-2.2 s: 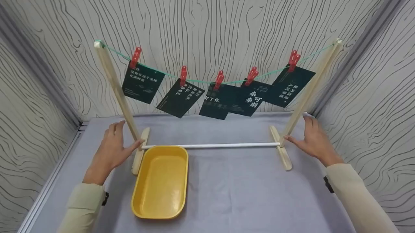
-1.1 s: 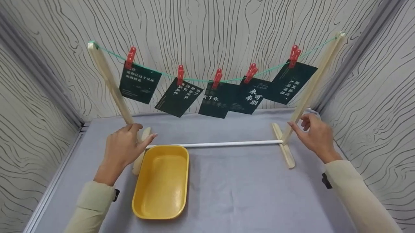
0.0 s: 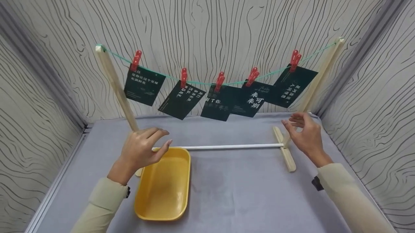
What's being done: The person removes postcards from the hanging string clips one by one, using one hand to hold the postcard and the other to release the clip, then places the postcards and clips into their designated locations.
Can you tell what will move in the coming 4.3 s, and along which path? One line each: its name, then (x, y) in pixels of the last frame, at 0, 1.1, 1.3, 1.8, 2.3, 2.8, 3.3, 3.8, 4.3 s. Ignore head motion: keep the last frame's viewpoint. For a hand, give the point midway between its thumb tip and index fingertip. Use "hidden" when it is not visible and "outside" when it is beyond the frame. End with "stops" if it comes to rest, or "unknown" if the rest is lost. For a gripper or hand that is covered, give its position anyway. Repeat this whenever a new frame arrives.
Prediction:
left hand: (175, 143) (199, 141) (202, 138) (213, 125) (222, 117) (232, 110) (236, 100) (241, 95) (248, 91)
right hand: (292, 124) (291, 115) (291, 114) (291, 112) (292, 108) (290, 107) stops

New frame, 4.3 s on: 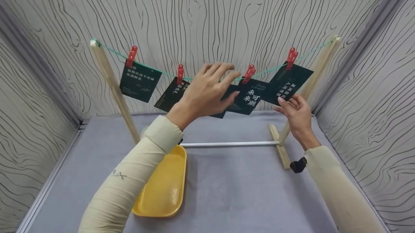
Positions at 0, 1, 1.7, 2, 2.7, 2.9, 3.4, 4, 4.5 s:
left hand: (244, 88) (262, 76) (276, 72) (280, 72) (285, 65) (287, 64) (295, 63) (296, 64) (299, 61)

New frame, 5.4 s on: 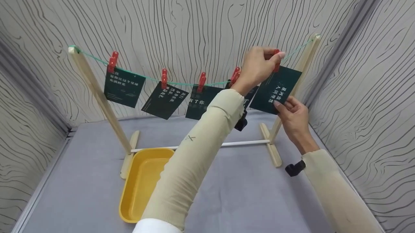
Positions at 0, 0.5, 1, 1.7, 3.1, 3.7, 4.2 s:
dark green postcard: (276, 89) (273, 91) (273, 89) (273, 92) (270, 94) (266, 95) (265, 97)
red clothespin: (277, 61) (275, 63) (275, 61) (270, 58) (254, 51) (246, 56) (240, 67)
left hand: (286, 59) (284, 60) (284, 56) (279, 53) (262, 47) (254, 52) (250, 66)
right hand: (280, 105) (279, 106) (279, 105) (278, 107) (276, 109) (271, 111) (270, 112)

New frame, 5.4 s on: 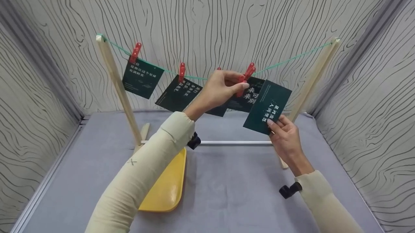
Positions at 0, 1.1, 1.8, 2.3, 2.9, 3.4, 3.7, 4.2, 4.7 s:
dark green postcard: (267, 107) (265, 121) (257, 131) (249, 139) (240, 145) (237, 151) (236, 156) (228, 163) (222, 173)
red clothespin: (241, 87) (216, 105) (204, 117) (198, 123) (192, 128) (186, 136) (181, 143) (177, 146) (174, 152)
left hand: (252, 89) (226, 111) (214, 120) (209, 128) (202, 134) (197, 144) (192, 152) (188, 155) (181, 161)
right hand: (273, 122) (271, 135) (263, 144) (257, 152) (248, 158) (246, 163) (244, 168) (237, 175) (231, 184)

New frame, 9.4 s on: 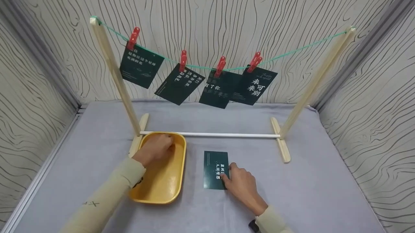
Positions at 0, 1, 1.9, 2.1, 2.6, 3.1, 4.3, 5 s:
left hand: (176, 152) (180, 148) (194, 142) (197, 142) (198, 135) (204, 132) (218, 122) (232, 109)
right hand: (230, 178) (234, 169) (238, 163) (239, 162) (240, 154) (245, 144) (253, 134) (254, 127)

